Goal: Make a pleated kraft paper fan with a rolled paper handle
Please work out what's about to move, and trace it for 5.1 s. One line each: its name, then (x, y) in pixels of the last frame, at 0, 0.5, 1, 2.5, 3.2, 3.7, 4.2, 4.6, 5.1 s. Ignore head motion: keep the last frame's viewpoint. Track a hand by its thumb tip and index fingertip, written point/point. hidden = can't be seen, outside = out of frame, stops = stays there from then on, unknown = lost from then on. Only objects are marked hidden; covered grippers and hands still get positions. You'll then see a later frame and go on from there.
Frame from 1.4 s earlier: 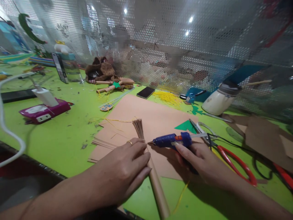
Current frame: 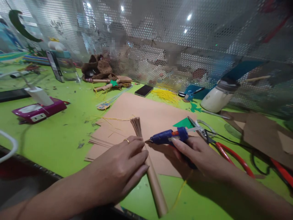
blue hot glue gun: (170, 137) (179, 149) (182, 150) (203, 181) (206, 181) (205, 180) (204, 179) (204, 178) (186, 154)
left hand: (147, 165)/(149, 163) (147, 164)/(151, 161) (146, 165)/(154, 156) (146, 165)/(153, 157) (145, 165)/(154, 155) stops
right hand: (170, 140)/(180, 158) (180, 153)/(192, 173) (182, 156)/(198, 176) (209, 187)/(195, 182) (212, 194)/(202, 192) unknown

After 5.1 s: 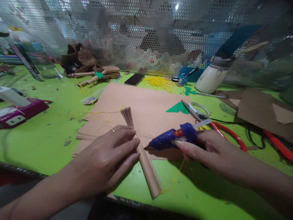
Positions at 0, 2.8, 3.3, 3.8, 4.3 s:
blue hot glue gun: (175, 138) (219, 176) (205, 117) (178, 108) (168, 101)
left hand: (134, 155)/(143, 142) (135, 155)/(144, 144) (134, 156)/(143, 144) (136, 155)/(140, 150) (142, 156)/(146, 148)
right hand: (174, 144)/(181, 155) (232, 189)/(219, 177) (201, 124)/(200, 135) (183, 115)/(178, 107) (171, 112)/(169, 109)

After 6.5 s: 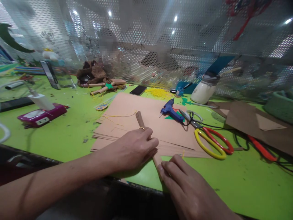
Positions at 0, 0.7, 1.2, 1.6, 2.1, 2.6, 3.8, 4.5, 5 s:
folded kraft paper fan with rolled handle: (154, 150) (152, 149) (152, 148) (152, 149) (151, 150) (150, 149) (150, 149) (153, 142) (164, 131)
left hand: (156, 149)/(151, 151) (153, 154)/(148, 153) (153, 153)/(148, 152) (152, 153)/(148, 153) (151, 153)/(146, 154) (150, 153)/(146, 154) (152, 147)/(149, 151) (142, 128)/(145, 129) (159, 125)/(160, 134)
right hand: (168, 181)/(160, 184) (168, 184)/(161, 186) (171, 166)/(165, 169) (160, 170)/(163, 174) (163, 166)/(158, 176) (163, 165)/(159, 174) (163, 164)/(159, 166) (166, 163)/(164, 170) (177, 154)/(176, 158)

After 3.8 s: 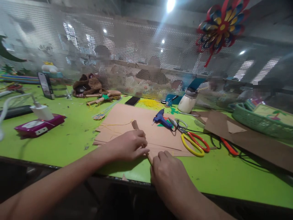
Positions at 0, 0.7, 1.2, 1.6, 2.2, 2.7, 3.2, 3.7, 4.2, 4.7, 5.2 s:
folded kraft paper fan with rolled handle: (146, 152) (149, 145) (157, 134) (160, 124) (150, 118) (147, 117) (148, 120) (146, 123) (149, 132) (172, 131) (153, 121)
yellow string: (118, 125) (118, 125) (120, 122) (130, 117) (140, 91) (135, 90) (146, 90) (142, 96) (129, 102) (142, 126) (154, 89)
left hand: (149, 149)/(146, 153) (140, 134)/(142, 134) (154, 130)/(155, 138) (165, 124)/(165, 127) (157, 122)/(154, 124) (152, 114)/(155, 119) (155, 119)/(153, 123) (151, 117)/(150, 121) (123, 92)/(128, 92) (125, 93)/(126, 104) (161, 119)/(159, 122)
right hand: (158, 165)/(154, 167) (160, 163)/(159, 168) (168, 151)/(168, 155) (168, 140)/(165, 142) (153, 130)/(151, 144) (153, 130)/(146, 141) (147, 133)/(142, 141) (145, 137)/(145, 147) (157, 150)/(158, 153) (176, 147)/(178, 156) (146, 136)/(151, 141)

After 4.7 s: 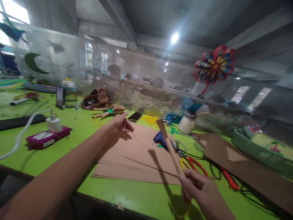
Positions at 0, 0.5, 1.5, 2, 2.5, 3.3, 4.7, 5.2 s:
folded kraft paper fan with rolled handle: (174, 156) (156, 144) (153, 171) (148, 176) (142, 169) (138, 134) (143, 141) (143, 139)
yellow string: (143, 143) (158, 111) (162, 158) (184, 154) (188, 145) hidden (140, 181) (136, 189)
left hand: (132, 112)/(132, 123) (164, 143)/(162, 145) (161, 175)/(157, 181) (150, 179)/(154, 178) (146, 169)/(148, 173) (145, 129)/(148, 131) (146, 132)/(148, 131) (148, 129)/(150, 129)
right hand: (177, 174)/(178, 185) (149, 159)/(152, 164) (187, 142)/(176, 148) (193, 151)/(196, 162) (203, 146)/(204, 153) unknown

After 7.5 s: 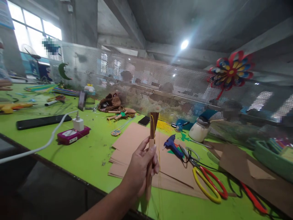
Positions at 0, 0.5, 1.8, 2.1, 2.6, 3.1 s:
folded kraft paper fan with rolled handle: (151, 154) (161, 159) (168, 167) (169, 169) (167, 170) (162, 144)
yellow string: hidden (174, 135) (194, 162) (196, 162) (191, 177) (145, 184)
left hand: (157, 146)/(154, 137) (166, 159)/(162, 146) (172, 171)/(170, 157) (175, 174)/(173, 160) (176, 170)/(174, 155) (161, 146)/(164, 130)

